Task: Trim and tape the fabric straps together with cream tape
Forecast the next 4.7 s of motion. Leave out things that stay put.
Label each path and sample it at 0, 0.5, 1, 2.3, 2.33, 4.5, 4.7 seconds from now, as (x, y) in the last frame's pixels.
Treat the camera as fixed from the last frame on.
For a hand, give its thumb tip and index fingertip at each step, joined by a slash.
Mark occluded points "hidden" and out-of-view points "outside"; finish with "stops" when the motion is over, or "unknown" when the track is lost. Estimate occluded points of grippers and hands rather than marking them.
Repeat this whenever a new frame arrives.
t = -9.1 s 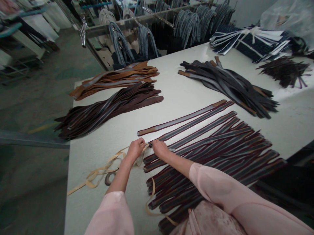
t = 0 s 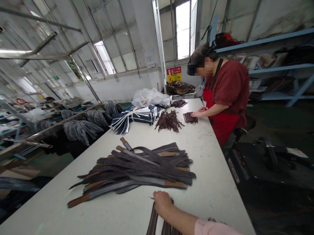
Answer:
small thread snips: (153, 198) (151, 209) hidden outside outside outside outside
right hand: (160, 204)/(156, 199) (156, 214)/(155, 211) (157, 216)/(159, 212) outside outside outside outside

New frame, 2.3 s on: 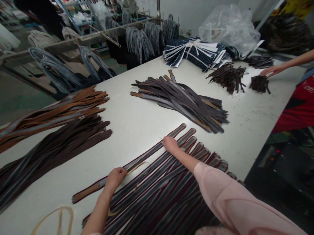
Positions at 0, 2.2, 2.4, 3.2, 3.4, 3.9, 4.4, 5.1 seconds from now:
cream-backed black tape: (133, 167) outside outside outside outside outside outside outside
small thread snips: (162, 140) (141, 158) (130, 165) (129, 171) (128, 171) (130, 170) (128, 171) (89, 196)
right hand: (163, 141)/(165, 142) (135, 166)/(145, 160) (128, 171)/(133, 167) (126, 179)/(132, 174) (126, 179)/(132, 174) (127, 177)/(133, 172) (123, 180)/(132, 174) (88, 206)/(93, 201)

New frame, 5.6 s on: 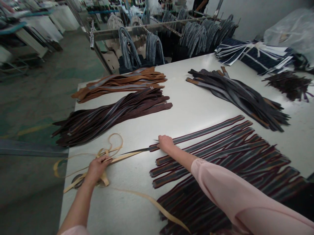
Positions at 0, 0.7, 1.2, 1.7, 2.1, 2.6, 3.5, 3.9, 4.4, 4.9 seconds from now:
small thread snips: (158, 140) (152, 143) (170, 136) (164, 134) (163, 132) (167, 132) (169, 133) (159, 131) (157, 132) (162, 132)
left hand: (112, 159)/(112, 159) (146, 149)/(147, 148) (147, 149)/(148, 149) (148, 148)/(147, 149) (147, 147)/(147, 149) (147, 148)/(147, 150) (142, 150)/(143, 152) (143, 151)/(144, 152) (142, 151)/(143, 153) (139, 151)/(139, 153)
right hand: (157, 146)/(160, 141) (152, 147)/(155, 143) (158, 144)/(156, 143) (153, 145)/(152, 143) (153, 144)/(152, 144) (154, 147)/(154, 143) (155, 144)/(156, 141) (149, 149)/(146, 142) (149, 151)/(145, 144) (149, 147)/(149, 140)

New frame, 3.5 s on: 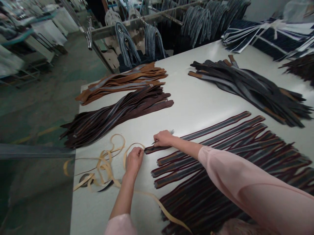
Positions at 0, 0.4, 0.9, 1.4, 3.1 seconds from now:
cream-backed black tape: (105, 166) (105, 166) (105, 166) (105, 166) outside
small thread snips: (170, 133) (159, 131) (157, 132) (162, 132) (185, 145)
burgundy strap with grey stripe: (199, 133) (200, 133) (199, 134) (199, 133) (231, 135)
left hand: (142, 151)/(143, 153) (143, 153)/(144, 153) (142, 153)/(144, 153) (139, 153)/(139, 154) outside
right hand: (155, 145)/(157, 141) (149, 150)/(147, 143) (149, 152)/(146, 144) (149, 148)/(149, 141) (190, 146)/(184, 145)

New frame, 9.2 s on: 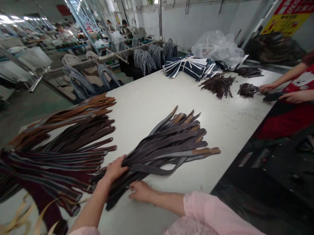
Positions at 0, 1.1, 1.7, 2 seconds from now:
bunch of dark grey straps: (159, 149) (147, 146) stops
grey strap with tan ends: hidden (157, 147) (163, 169) (170, 182)
left hand: (126, 166)/(126, 155) (143, 162)/(146, 152) (116, 204)/(114, 208) (126, 207)/(124, 203)
right hand: (130, 198)/(127, 192) (182, 149)/(176, 143) (192, 149)/(190, 150) (200, 156)/(195, 151)

